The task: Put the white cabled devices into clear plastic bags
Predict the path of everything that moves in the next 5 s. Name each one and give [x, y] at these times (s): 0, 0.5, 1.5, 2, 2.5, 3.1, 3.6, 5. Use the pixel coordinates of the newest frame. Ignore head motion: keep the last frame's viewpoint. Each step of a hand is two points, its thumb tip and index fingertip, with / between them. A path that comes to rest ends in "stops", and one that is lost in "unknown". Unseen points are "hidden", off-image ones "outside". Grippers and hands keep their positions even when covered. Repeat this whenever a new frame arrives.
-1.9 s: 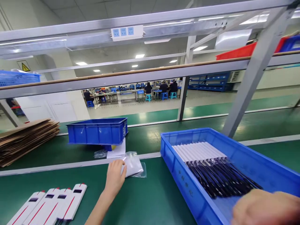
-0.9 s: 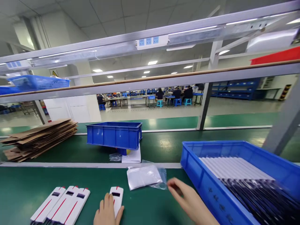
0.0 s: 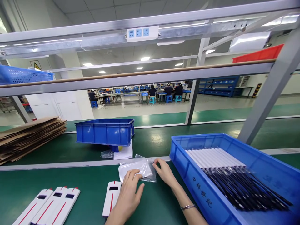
clear plastic bag: [146, 169] [147, 175] [140, 199] [138, 199] [141, 201] [142, 200] [142, 198] [134, 204]
left hand: [140, 183]/[144, 179] [148, 166]/[148, 171] [135, 185]/[137, 195] [137, 189]/[136, 197] [139, 192]/[138, 199] [136, 187]/[137, 195] [137, 186]/[136, 195] [131, 183]/[129, 195]
right hand: [152, 163]/[153, 165] [151, 169]/[151, 170] [142, 185]/[146, 195] [141, 192]/[146, 199] [141, 192]/[147, 199] [145, 185]/[149, 195] [148, 185]/[145, 181] [153, 180]/[150, 187]

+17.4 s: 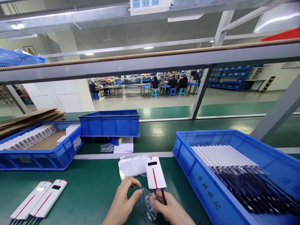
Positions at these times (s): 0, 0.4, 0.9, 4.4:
white cabled device with red stripe: [155, 173] [157, 171] [161, 168] [164, 183]
clear plastic bag: [147, 205] [149, 216] [150, 214] outside
left hand: [141, 188]/[141, 190] [149, 204]/[143, 210] [150, 198]/[143, 207] [154, 210]/outside
right hand: [148, 197]/[153, 202] [149, 202]/[151, 200] [152, 196]/[156, 200] [164, 213]/[162, 204]

